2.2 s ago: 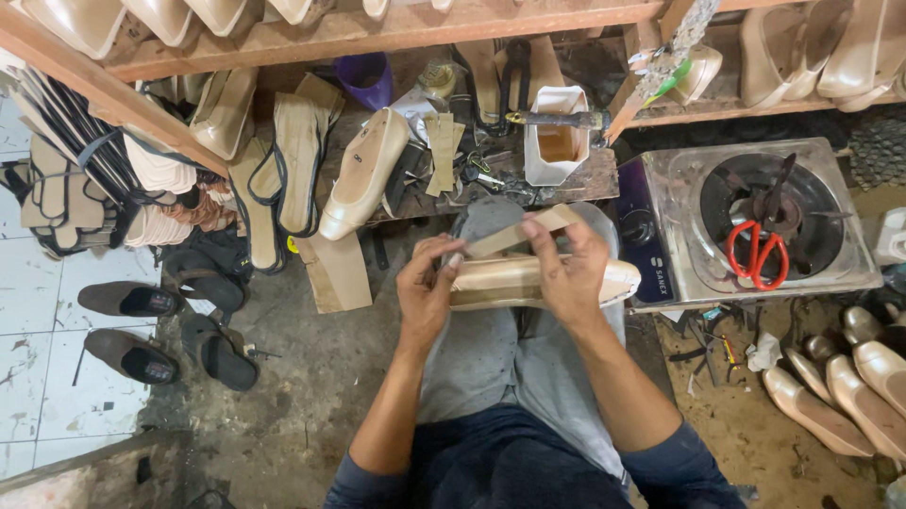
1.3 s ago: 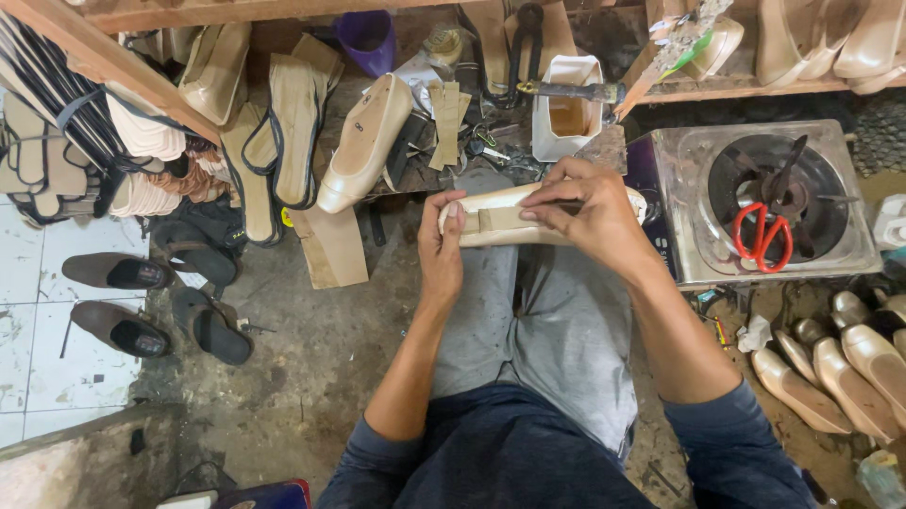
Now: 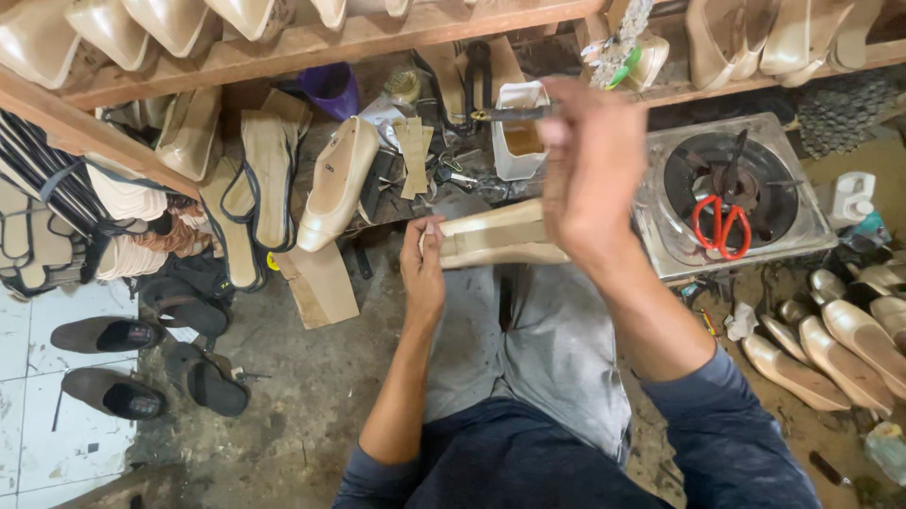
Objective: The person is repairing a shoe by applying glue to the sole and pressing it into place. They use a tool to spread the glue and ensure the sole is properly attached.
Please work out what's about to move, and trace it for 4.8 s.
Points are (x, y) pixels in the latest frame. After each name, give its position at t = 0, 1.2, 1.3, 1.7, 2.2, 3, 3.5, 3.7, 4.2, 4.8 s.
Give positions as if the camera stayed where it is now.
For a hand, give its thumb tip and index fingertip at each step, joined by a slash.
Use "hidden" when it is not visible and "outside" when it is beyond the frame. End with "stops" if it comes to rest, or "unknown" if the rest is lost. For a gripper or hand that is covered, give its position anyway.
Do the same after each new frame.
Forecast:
cream flat shoe: (510, 235) (460, 226) (461, 226) (471, 227) (478, 234) (472, 219) (473, 223) (473, 225) (466, 213) (468, 196)
brown cardboard strip: (510, 233) (476, 211) (478, 211) (485, 215) (490, 217) (484, 222) (494, 206) (494, 211) (489, 195) (481, 200)
brown cardboard strip: hidden hidden hidden hidden (494, 233) (632, 306) stops
left hand: (431, 226)/(442, 223) (410, 209)/(461, 189) (413, 206)/(469, 193) (427, 203)/(482, 194) (431, 208)/(489, 200) (422, 202)/(486, 183) (427, 207)/(469, 187) (429, 203)/(481, 190) (425, 197)/(456, 178) (443, 213)/(405, 159)
right hand: (549, 138)/(556, 107) (492, 285)/(486, 243) (493, 270)/(490, 247) (506, 283)/(501, 247) (535, 246)/(529, 243) (617, 235)/(625, 190) (507, 295)/(504, 256) (518, 256)/(516, 244) (513, 264)/(512, 249) (527, 257)/(527, 210)

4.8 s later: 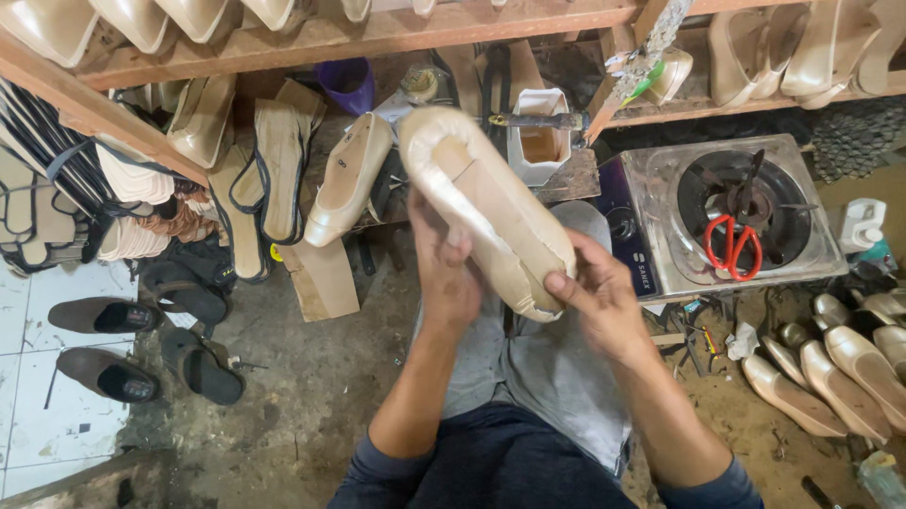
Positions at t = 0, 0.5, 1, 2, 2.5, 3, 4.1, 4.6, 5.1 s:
cream flat shoe: (488, 212) (501, 227) (507, 219) (479, 236) (487, 249) (480, 236) (463, 243) (480, 242) (495, 260)
brown cardboard strip: (503, 216) (507, 249) (518, 215) (459, 260) (498, 252) (489, 233) (477, 233) (497, 246) (516, 266)
glue brush with yellow-tipped handle: (539, 120) (539, 120) (539, 120) (539, 120) (539, 120) (550, 80) (562, 91) (595, 177) (607, 226)
left hand: (464, 231)/(427, 170) (479, 220)/(402, 166) (448, 223)/(417, 175) (456, 223)/(485, 194) (433, 229)/(488, 208) (431, 222)/(486, 206) (422, 227)/(475, 215) (440, 225)/(493, 221) (453, 247)/(509, 238)
right hand: (545, 277)/(547, 229) (539, 267)/(555, 216) (558, 248)/(546, 215) (486, 274)/(507, 245) (551, 141)/(560, 131) (552, 85)/(552, 67) (551, 128)/(570, 117) (540, 187)/(548, 168) (546, 218)/(551, 196)

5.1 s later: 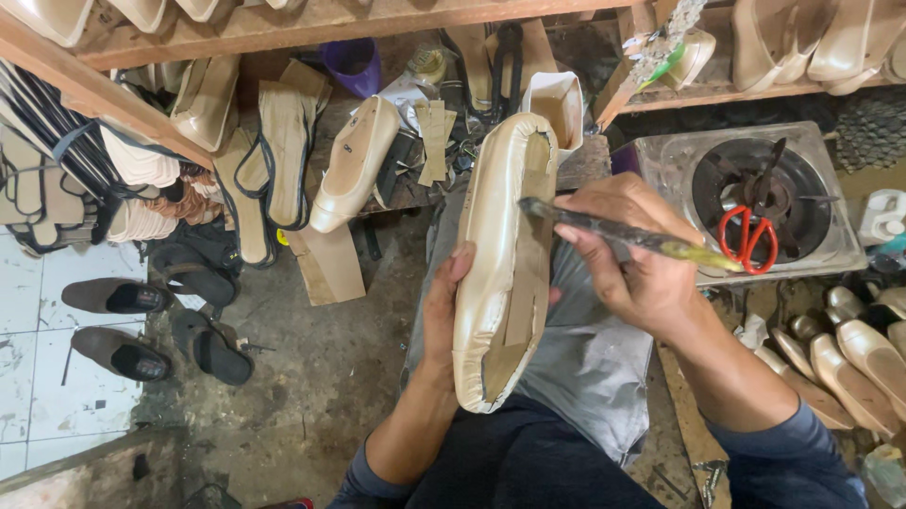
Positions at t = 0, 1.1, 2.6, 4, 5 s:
cream flat shoe: (505, 262) (498, 261) (476, 255) (499, 237) (503, 244)
brown cardboard strip: (528, 269) (523, 245) (488, 241) (522, 224) (525, 224)
glue brush with yellow-tipped handle: (630, 235) (607, 307) (548, 99) (622, 226) (610, 320)
left hand: (462, 248)/(520, 238) (457, 253)/(495, 242) (436, 251)/(450, 219) (457, 261)/(458, 196) (465, 251)/(470, 199)
right hand: (562, 221)/(569, 199) (550, 277)/(549, 257) (540, 121)/(554, 101) (553, 237)/(559, 221) (543, 292)/(546, 276)

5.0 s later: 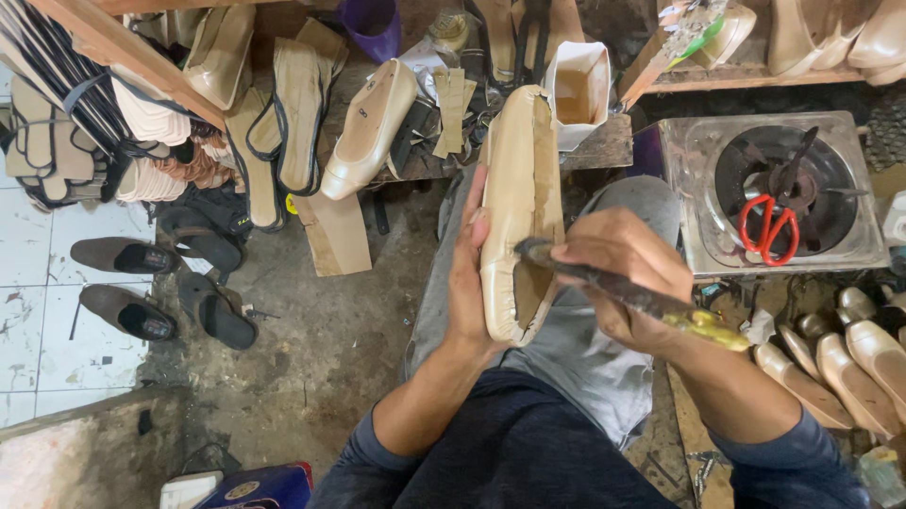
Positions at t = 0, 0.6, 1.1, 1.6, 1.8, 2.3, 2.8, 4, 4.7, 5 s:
cream flat shoe: (521, 215) (521, 220) (520, 222) (522, 222) (522, 222) (528, 224) (530, 227) (474, 222) (491, 219) (537, 202)
brown cardboard strip: (545, 195) (547, 199) (548, 206) (548, 208) (548, 207) (557, 195) (560, 190) (502, 209) (518, 206) hidden
glue brush with yellow-tipped handle: (631, 294) (618, 300) (612, 354) (597, 376) (596, 368) (600, 200) (606, 187) (584, 77) (666, 64) (679, 250)
left hand: (482, 219)/(489, 167) (482, 214)/(494, 168) (480, 212)/(498, 166) (484, 211)/(501, 164) (485, 212)/(498, 165) (491, 216)/(504, 170) (490, 219)/(504, 168) (485, 283)/(429, 195) (521, 273)/(454, 202) (566, 264)/(503, 211)
right hand: (562, 264)/(567, 245) (550, 276)/(556, 251) (557, 321)/(543, 281) (561, 342)/(538, 299) (557, 333)/(541, 295) (556, 260)/(554, 243) (565, 239)/(562, 229) (568, 96)/(584, 82) (611, 116)/(615, 107) (589, 243)/(608, 217)

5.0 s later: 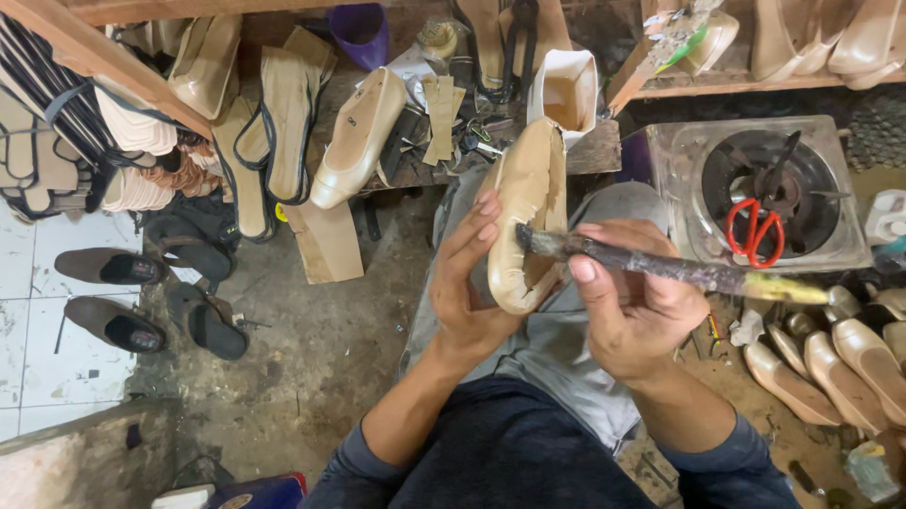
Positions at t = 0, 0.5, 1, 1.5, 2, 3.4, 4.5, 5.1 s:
cream flat shoe: (525, 216) (533, 225) (526, 224) (528, 226) (532, 230) (538, 254) (533, 274) (538, 284)
glue brush with yellow-tipped handle: (668, 266) (690, 236) (685, 295) (683, 335) (673, 330) (669, 359) (664, 362) (658, 350)
left hand: (556, 278)/(491, 227) (566, 290)/(501, 238) (557, 289)/(496, 234) (562, 290)/(501, 234) (560, 289)/(500, 233) (562, 312)/(506, 230) (562, 330)/(519, 222) (560, 335)/(523, 226)
right hand: (578, 258)/(596, 233) (591, 257)/(599, 235) (577, 274)/(587, 256) (574, 299)/(584, 273) (569, 293)/(582, 273) (568, 313)/(575, 291) (568, 314)/(571, 285) (553, 315)/(568, 285)

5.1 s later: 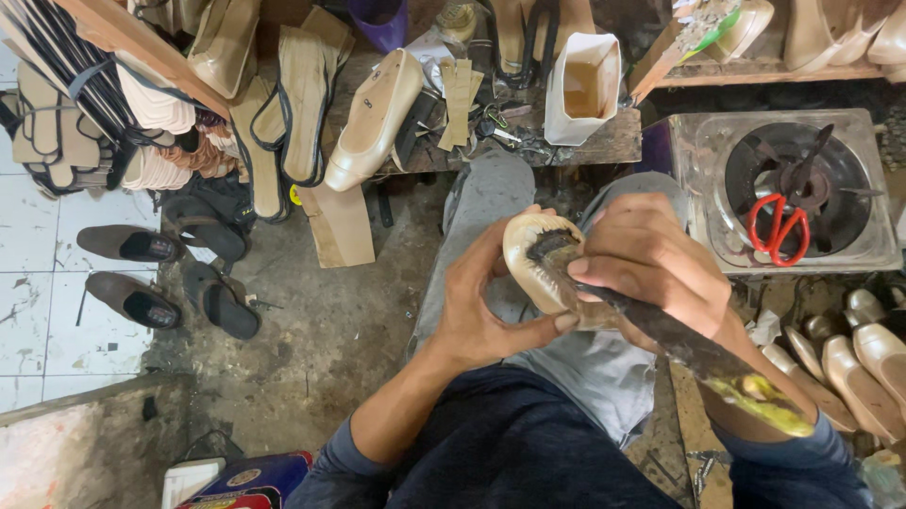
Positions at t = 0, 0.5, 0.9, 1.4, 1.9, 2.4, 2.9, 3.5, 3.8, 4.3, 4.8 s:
cream flat shoe: (549, 269) (546, 269) (551, 274) (555, 276) (556, 275) (546, 273) (542, 268) (523, 281) (519, 260) (505, 169) (501, 163)
brown cardboard strip: hidden hidden hidden hidden hidden hidden (566, 296) (522, 315) (518, 295) hidden hidden
glue brush with yellow-tipped handle: (671, 336) (639, 353) (676, 260) (675, 192) (671, 191) (702, 314) (771, 267) (795, 292) (788, 263) (760, 59) (583, 65)
left hand: (570, 321)/(536, 209) (563, 313)/(534, 215) (555, 317)/(531, 213) (561, 331)/(548, 222) (564, 328)/(550, 226) (549, 325)/(538, 219) (512, 298)/(521, 192) (470, 272)/(531, 197) (476, 259)/(519, 188) (488, 188)/(492, 119) (481, 187)/(490, 120)
right hand: (564, 298)/(580, 267) (577, 318)/(570, 271) (584, 287)/(579, 256) (609, 256)/(605, 236) (609, 254)/(606, 242) (598, 276)/(606, 254) (671, 282)/(676, 247) (744, 287)/(766, 253) (740, 267)/(750, 229) (699, 57)/(709, 36) (603, 74)/(613, 62)

